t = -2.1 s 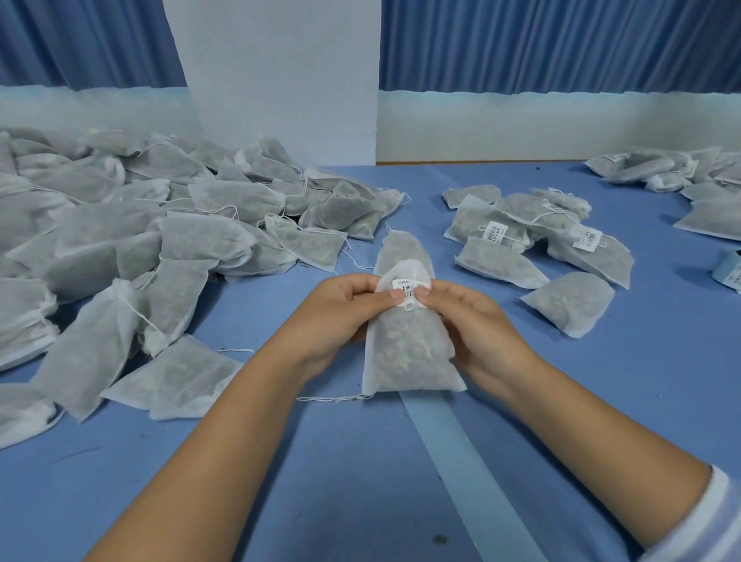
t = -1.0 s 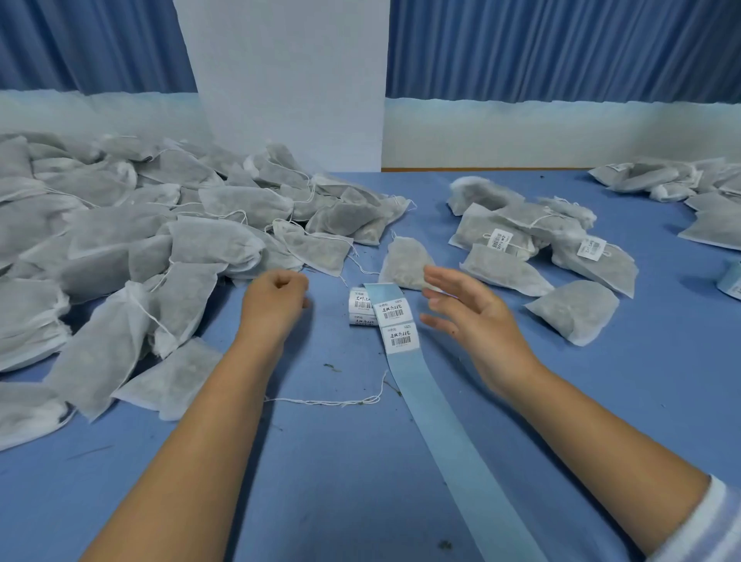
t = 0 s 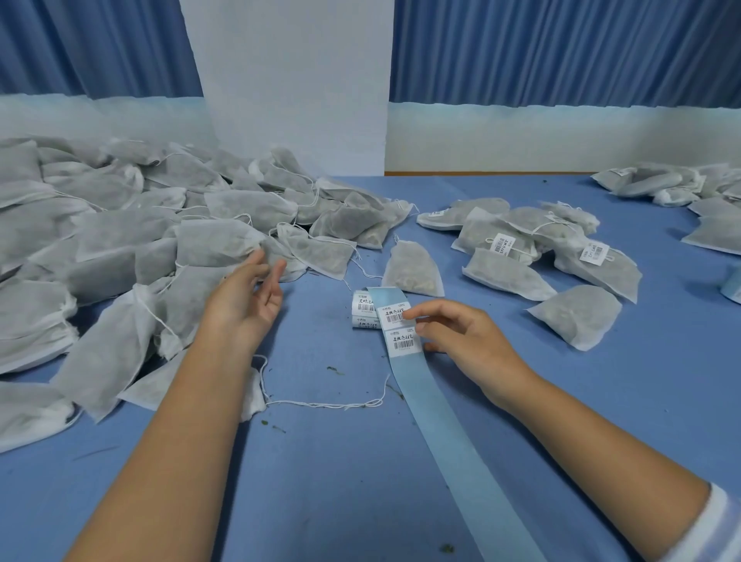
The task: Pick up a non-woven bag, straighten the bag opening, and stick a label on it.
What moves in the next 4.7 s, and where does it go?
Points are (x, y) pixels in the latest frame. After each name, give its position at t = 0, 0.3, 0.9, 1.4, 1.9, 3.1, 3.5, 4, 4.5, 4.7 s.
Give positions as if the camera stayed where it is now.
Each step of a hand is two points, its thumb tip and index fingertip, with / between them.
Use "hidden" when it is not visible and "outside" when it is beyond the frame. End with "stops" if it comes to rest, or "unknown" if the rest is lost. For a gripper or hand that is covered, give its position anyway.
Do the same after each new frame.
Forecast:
filled white non-woven bag: (219, 242) (219, 242) (257, 242) (373, 291) (366, 279) (359, 359) (343, 357) (343, 376) (341, 365) (342, 366)
left hand: (270, 273)/(265, 250) (265, 271)/(254, 247) (285, 243)/(286, 249) (381, 292)/(383, 293) (401, 311)/(406, 313) (397, 340)/(416, 351) (394, 311)/(417, 298) (410, 332)/(418, 356) (401, 313)/(415, 334) (401, 316)/(412, 336)
right hand: (419, 328)/(403, 319) (417, 329)/(402, 320) (414, 329)/(400, 322) (396, 330)/(402, 328) (397, 325)/(416, 344) (435, 294)/(428, 306) (414, 316)/(403, 314) (413, 318)/(407, 303) (404, 329)/(401, 324) (403, 329)/(399, 319)

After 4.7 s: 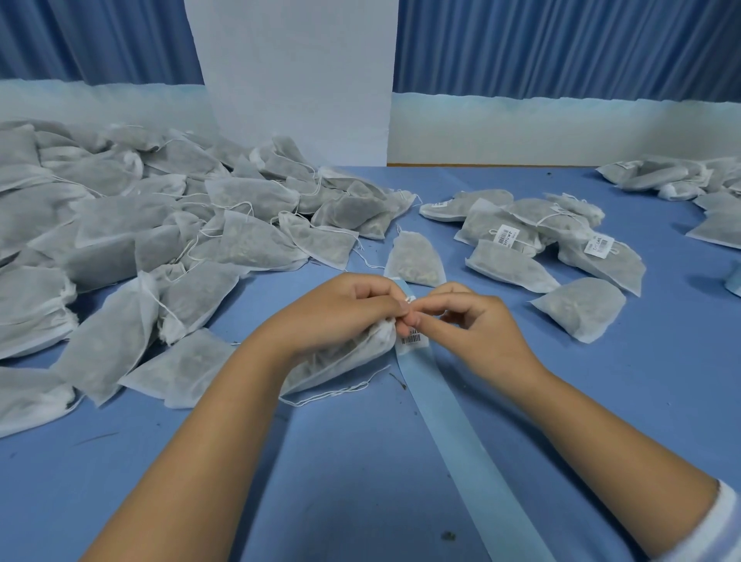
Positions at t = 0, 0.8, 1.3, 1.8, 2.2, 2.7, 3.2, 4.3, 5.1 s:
filled white non-woven bag: (344, 355) (342, 360) (340, 363) (336, 361) (335, 362) (335, 361) (333, 366) (361, 360) (341, 362)
left hand: (404, 306)/(415, 325) (410, 302)/(422, 312) (401, 309)/(401, 322) (401, 310)/(403, 311) (402, 310)/(403, 327) (403, 307)/(404, 324) (399, 324)/(417, 337) (404, 287)/(404, 299) (390, 306)/(386, 323)
right hand: (406, 319)/(402, 308) (420, 316)/(421, 318) (408, 322)/(417, 307) (409, 318)/(401, 325) (415, 318)/(414, 310) (403, 323)/(407, 318) (417, 303)/(413, 306) (440, 278)/(438, 284) (466, 262)/(465, 267)

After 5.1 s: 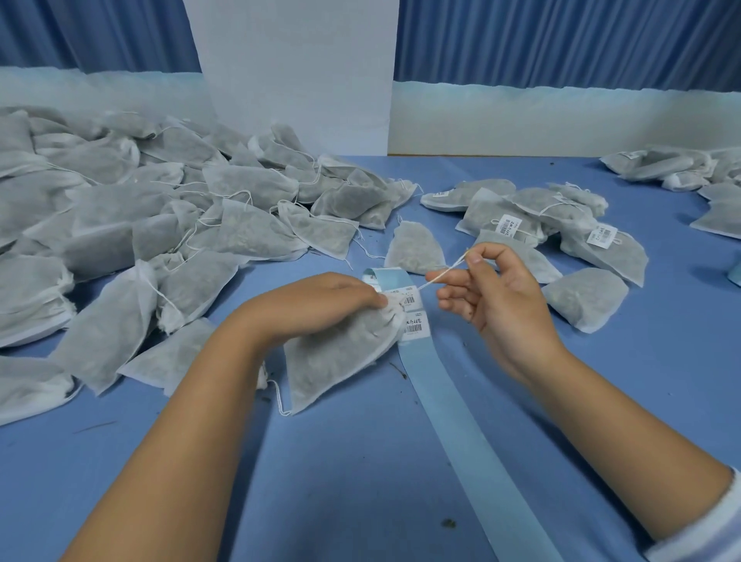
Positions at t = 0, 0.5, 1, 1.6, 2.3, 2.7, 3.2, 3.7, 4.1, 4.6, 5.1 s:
filled white non-woven bag: (342, 351) (381, 320) (391, 309) (353, 326) (374, 326) (375, 317) (374, 323) (388, 354) (384, 335) (385, 332) (395, 330)
label roll with blue backing strip: (437, 393) (437, 393) (437, 393) (436, 393) (446, 393) (447, 394) (457, 392) stops
white barcode label: (406, 299) (406, 299) (406, 299) (406, 299) (418, 299) (432, 283) (451, 260) (447, 224) (442, 239) (411, 292) (416, 295)
left hand: (391, 295)/(387, 313) (383, 253)/(361, 275) (413, 258)/(384, 271) (371, 286)/(369, 295) (386, 276)/(399, 292) (378, 267)/(392, 279) (381, 283)/(390, 292) (428, 331)/(424, 322) (403, 320)/(392, 322) (405, 318)/(396, 310) (417, 279)/(406, 306)
right hand: (469, 251)/(467, 256) (413, 295)/(410, 293) (408, 307)/(400, 303) (404, 337)/(406, 307) (413, 309)/(414, 291) (419, 304)/(415, 294) (452, 276)/(459, 265) (422, 285)/(449, 230) (443, 267)/(448, 243) (418, 288)/(416, 286) (418, 292)/(424, 287)

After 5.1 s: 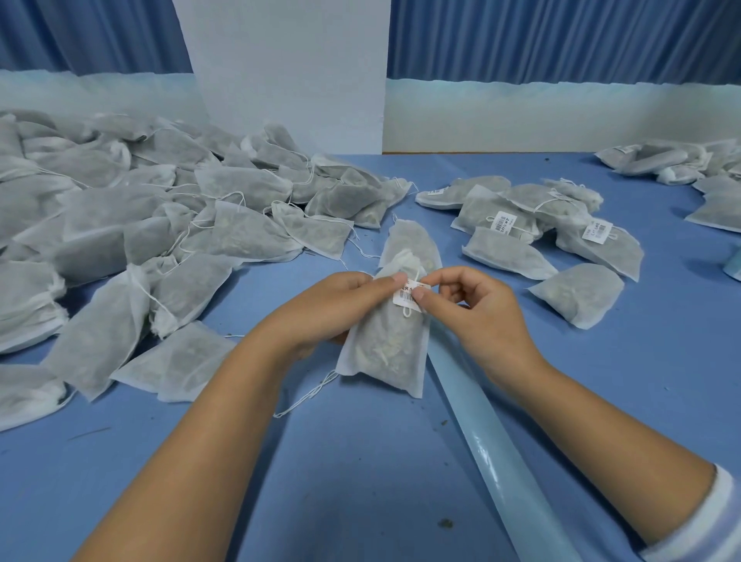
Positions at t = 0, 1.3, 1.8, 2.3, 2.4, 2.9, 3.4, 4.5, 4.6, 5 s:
filled white non-woven bag: (389, 330) (405, 294) (386, 274) (454, 236) stops
filled white non-woven bag: (251, 233) (251, 233) (251, 233) (251, 233) (251, 233) (251, 233) (251, 233) (408, 256) stops
label roll with blue backing strip: (462, 394) (462, 394) (462, 394) (462, 394) (462, 394) (442, 386) stops
white barcode label: (409, 294) (403, 250) (371, 239) (516, 210) (516, 210) hidden hidden hidden hidden hidden
left hand: (410, 278)/(401, 306) (382, 252)/(399, 275) (344, 242)/(373, 271) (329, 250)/(350, 263) (320, 256)/(337, 264) (272, 276)/(267, 244) (273, 246)/(271, 244) (367, 267)/(382, 253) (373, 267)/(382, 254) (379, 268)/(385, 263)
right hand: (413, 291)/(418, 286) (418, 286)/(436, 272) (427, 289)/(416, 287) (435, 287)/(419, 241) (429, 288)/(409, 263) (403, 300)/(385, 294) (401, 302)/(383, 297) (436, 275)/(427, 275) (431, 278)/(432, 266) (426, 275)/(429, 259)

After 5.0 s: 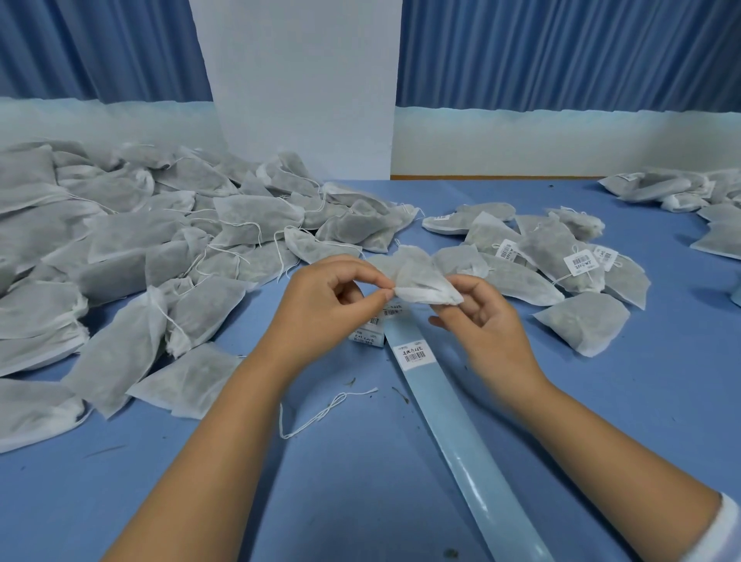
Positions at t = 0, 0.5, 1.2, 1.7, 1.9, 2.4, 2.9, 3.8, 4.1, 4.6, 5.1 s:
filled white non-woven bag: (419, 282) (395, 323) (341, 374) (362, 369) (353, 382) (355, 376) stops
left hand: (387, 294)/(393, 290) (439, 346)/(425, 288) (402, 341)/(413, 354) (404, 304)/(414, 298) (409, 326)/(411, 334) (400, 304)/(410, 321) (408, 313)/(416, 333) (411, 311)/(419, 322) (407, 309)/(411, 319) stops
right hand: (433, 301)/(435, 286) (417, 321)/(393, 319) (421, 308)/(407, 315) (419, 323)/(402, 323) (431, 311)/(419, 312) (424, 316)/(424, 308) (410, 328)/(409, 326) (411, 327)/(425, 317) (411, 324)/(421, 318) (413, 313)/(408, 320) (417, 314)/(411, 322)

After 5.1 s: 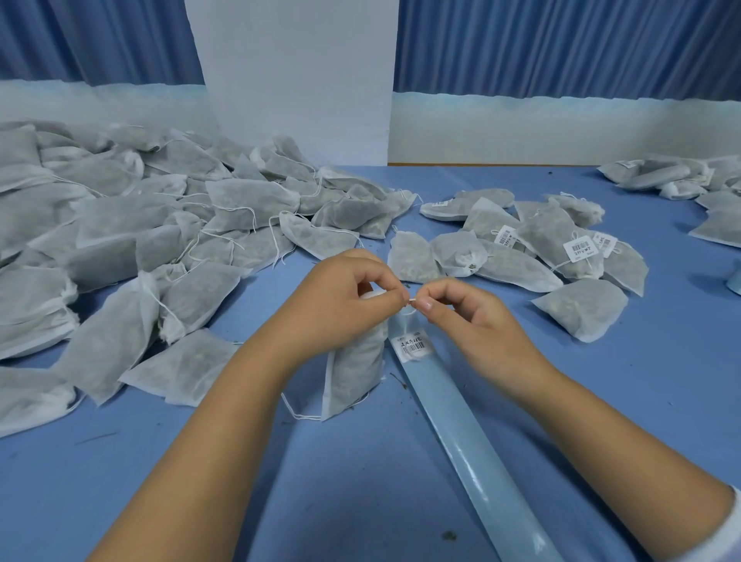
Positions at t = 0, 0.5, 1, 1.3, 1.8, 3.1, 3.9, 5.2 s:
filled white non-woven bag: (354, 363) (357, 361) (357, 361) (357, 364) (354, 368) (354, 372) (353, 371) (379, 316)
left hand: (406, 295)/(412, 303) (406, 289)/(402, 305) (409, 289)/(410, 302) (425, 297)/(419, 300) (419, 316)/(411, 325) (412, 305)/(403, 320) (410, 309)/(399, 322) (379, 234)/(365, 262)
right hand: (416, 299)/(409, 307) (418, 311)/(413, 308) (418, 305)/(418, 308) (420, 303)/(420, 307) (437, 286)/(436, 292) (457, 266)/(454, 283) (452, 270)/(447, 282) (406, 306)/(397, 308)

